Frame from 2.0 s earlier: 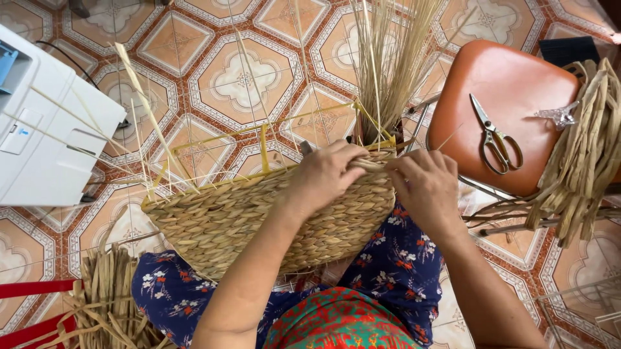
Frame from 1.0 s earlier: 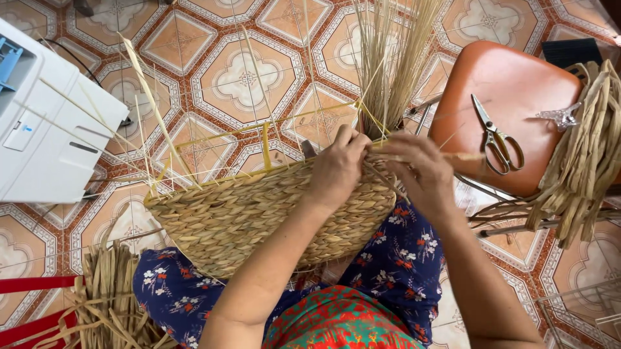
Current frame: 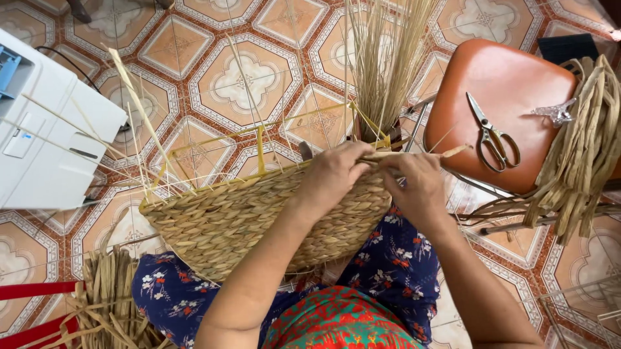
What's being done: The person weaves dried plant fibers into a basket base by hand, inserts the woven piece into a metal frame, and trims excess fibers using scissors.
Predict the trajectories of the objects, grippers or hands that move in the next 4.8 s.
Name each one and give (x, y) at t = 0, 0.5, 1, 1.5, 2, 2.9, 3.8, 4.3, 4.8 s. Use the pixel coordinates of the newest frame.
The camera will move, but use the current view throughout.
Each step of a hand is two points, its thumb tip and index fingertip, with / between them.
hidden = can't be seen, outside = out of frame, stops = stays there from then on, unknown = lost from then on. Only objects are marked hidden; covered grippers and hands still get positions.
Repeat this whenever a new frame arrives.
metal scissors: (489, 133) (489, 133) (489, 133) (489, 133) (489, 133) (489, 133) (483, 136) (486, 170) (463, 161)
dried plant fiber strand: (398, 155) (382, 143) (399, 186) (382, 166) (402, 170) (407, 158) (427, 135) (430, 122) (422, 124)
left hand: (371, 165)/(371, 146) (369, 152)/(365, 146) (376, 150)/(374, 147) (359, 155)/(355, 141) (376, 154)/(371, 152) (371, 167)/(374, 160) (372, 159)/(370, 159) (370, 156)/(366, 155) (369, 157)/(365, 156)
right hand: (381, 172)/(384, 165) (383, 150)/(384, 139) (396, 156)/(401, 142) (394, 149)/(399, 145) (434, 188)/(431, 172) (445, 136)/(435, 131) (489, 155)/(502, 144) (466, 183)/(471, 167) (449, 174)/(444, 160)

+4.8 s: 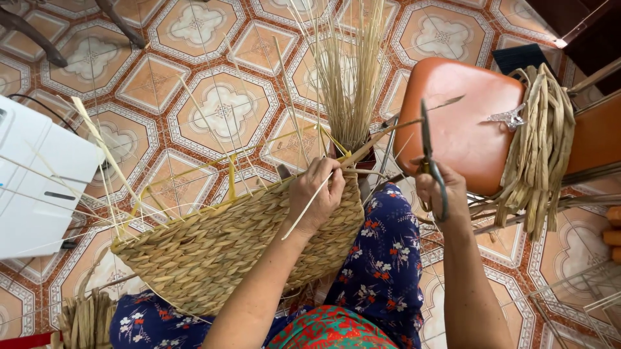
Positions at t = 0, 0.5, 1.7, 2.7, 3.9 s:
metal scissors: (430, 163) (462, 142) stops
dried plant fiber strand: (383, 133) (372, 135) (358, 173) (357, 178) (357, 160)
left hand: (339, 170)/(335, 169) (337, 168)/(333, 164) (335, 182)/(336, 177) stops
right hand: (419, 176)/(414, 163) (452, 154)/(467, 144) (370, 164)/(365, 158) (354, 169)/(353, 155) (361, 130)/(367, 125)

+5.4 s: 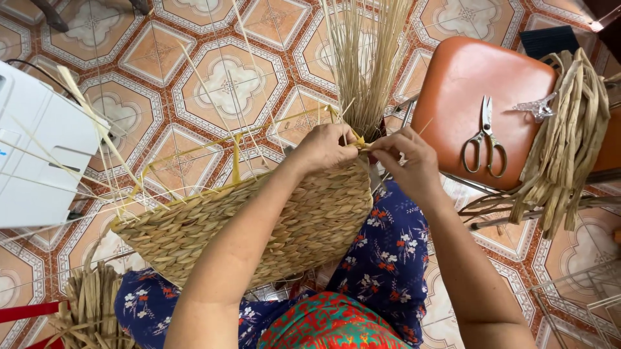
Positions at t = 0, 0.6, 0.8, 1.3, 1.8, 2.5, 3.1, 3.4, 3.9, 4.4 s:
dried plant fiber strand: (365, 148) (358, 147) (352, 149) (359, 152) (362, 151) (359, 141) (353, 153) (354, 153) (351, 158) (345, 158)
left hand: (352, 150)/(349, 143) (341, 133)/(352, 143) (338, 148)/(354, 147) (348, 149)/(355, 149) (326, 130)/(321, 129) (301, 140)/(301, 132) (341, 169)/(353, 150) (344, 166)/(350, 151) (346, 175)/(355, 163) (344, 164)/(336, 150)
right hand: (376, 152)/(376, 146) (363, 151)/(371, 154) (353, 151)/(362, 152) (366, 150)/(368, 139) (371, 148)/(368, 148) (368, 138)/(366, 134) (363, 145)/(356, 144) (373, 153)/(354, 142) (363, 157)/(346, 147) (362, 156)/(344, 150)

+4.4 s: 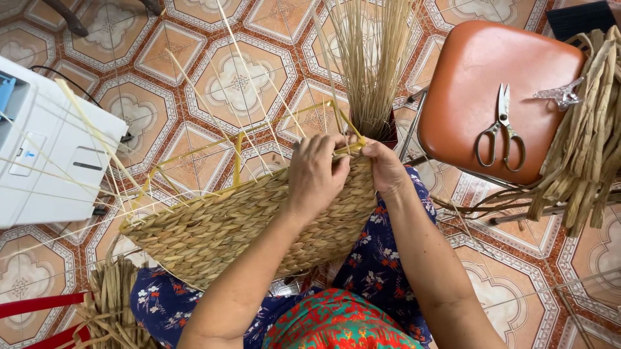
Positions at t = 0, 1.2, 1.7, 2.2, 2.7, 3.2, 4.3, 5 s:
woven fiber basket panel on yellow metal frame: (248, 222) (252, 218) (252, 216) (252, 217) (252, 219) (252, 223) (288, 208) (283, 203)
left hand: (349, 157)/(340, 143) (347, 151)/(342, 149) (347, 148)/(342, 148) (337, 132)/(348, 140) (342, 141)/(348, 140) (344, 145)/(350, 142) (112, 240)/(108, 235) (171, 208)/(190, 211)
right hand: (367, 148)/(349, 142) (369, 148)/(368, 140) (363, 153)/(363, 145) (355, 150)/(362, 145) (351, 150)/(361, 146) (352, 151)/(362, 149) (404, 127)/(399, 126) (390, 118)/(374, 124)

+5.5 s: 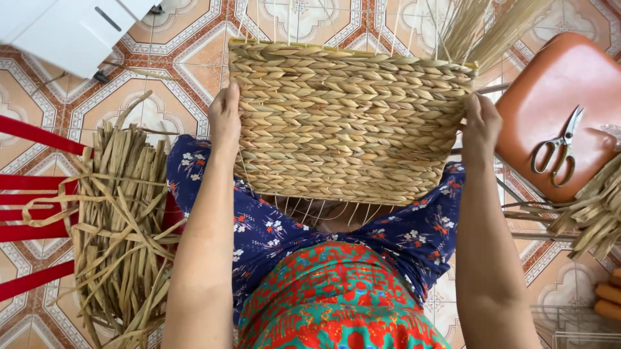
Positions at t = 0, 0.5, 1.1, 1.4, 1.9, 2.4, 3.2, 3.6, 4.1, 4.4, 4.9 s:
metal scissors: (562, 144) (569, 146) (570, 148) (587, 158) (366, 166) (353, 170) (380, 150) (366, 147) (401, 138) (400, 138) (428, 142)
left hand: (233, 85)/(244, 96) (232, 97)/(237, 102) (336, 150)/(326, 140) (336, 145)/(328, 144) (324, 143)/(320, 142) (323, 135)/(319, 139) (338, 127)/(331, 126) (335, 114)/(330, 117) (369, 109)/(366, 102) (367, 102)/(359, 102) (322, 78)/(324, 79)
right hand: (474, 94)/(464, 98) (559, 170)/(575, 170) (554, 166)/(577, 166) (568, 164)/(588, 149) (376, 192)/(377, 159) (364, 193)/(359, 160) (390, 172)/(387, 140) (378, 170)/(373, 137) (406, 165)/(411, 131) (407, 164)/(409, 131) (424, 162)/(433, 135)

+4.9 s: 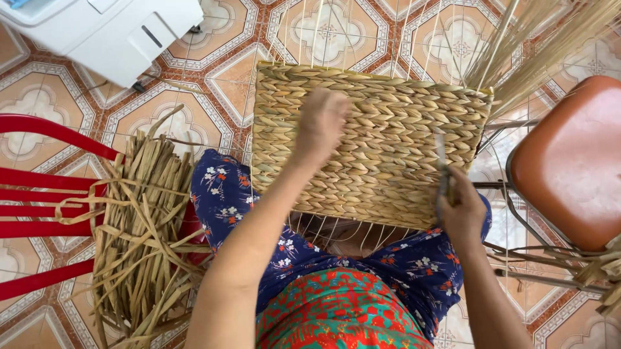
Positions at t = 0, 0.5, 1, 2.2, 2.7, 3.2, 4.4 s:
woven fiber basket panel on yellow metal frame: (364, 147) (364, 141) (364, 151) (361, 144) (316, 58) (347, 71) (331, 175)
metal scissors: (443, 174) (468, 192) (466, 190) (468, 201) (474, 218) (479, 209) (527, 144)
left hand: (342, 106)/(343, 108) (265, 100)/(270, 93) (266, 108)/(280, 103) (259, 100)/(276, 94) outside (288, 28)/(275, 20) (265, 145)/(253, 124)
right hand: (438, 194)/(450, 169) (456, 196)/(473, 184) (452, 194)/(474, 184) (458, 204)/(459, 194) (461, 221)/(468, 213) (465, 214)/(472, 206) (504, 150)/(520, 138)

